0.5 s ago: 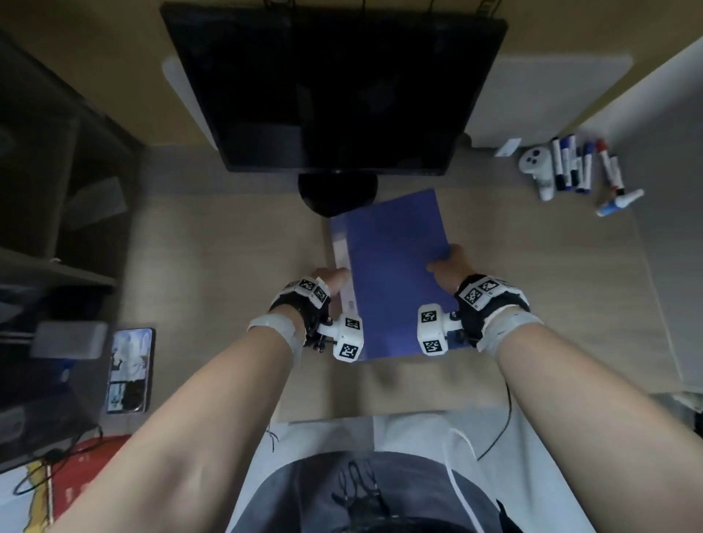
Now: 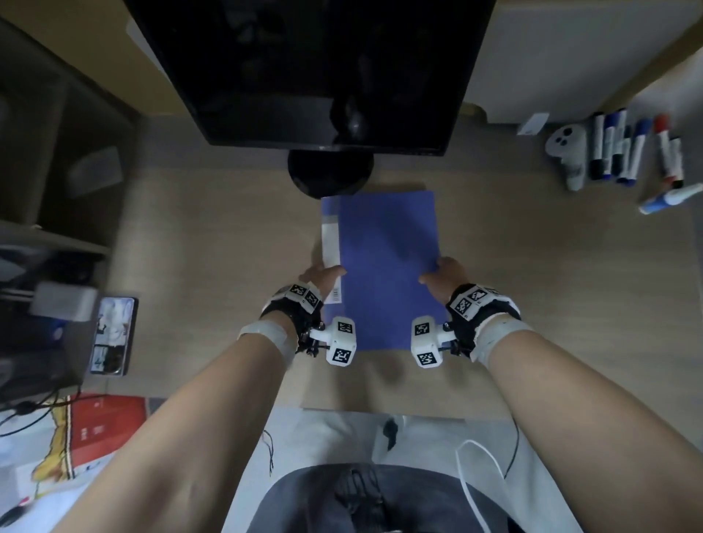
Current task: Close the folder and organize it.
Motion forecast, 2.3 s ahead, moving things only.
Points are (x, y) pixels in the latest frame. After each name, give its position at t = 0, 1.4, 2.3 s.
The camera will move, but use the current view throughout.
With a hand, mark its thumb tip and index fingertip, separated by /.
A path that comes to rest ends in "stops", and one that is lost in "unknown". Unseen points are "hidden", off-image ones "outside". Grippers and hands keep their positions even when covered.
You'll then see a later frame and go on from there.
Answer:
blue folder: (381, 269) (206, 247) (162, 183)
left hand: (347, 268)/(333, 278) (174, 271)/(175, 287) (131, 241)/(123, 231)
right hand: (420, 281)/(432, 271) (242, 274)/(267, 281) (211, 217)/(213, 226)

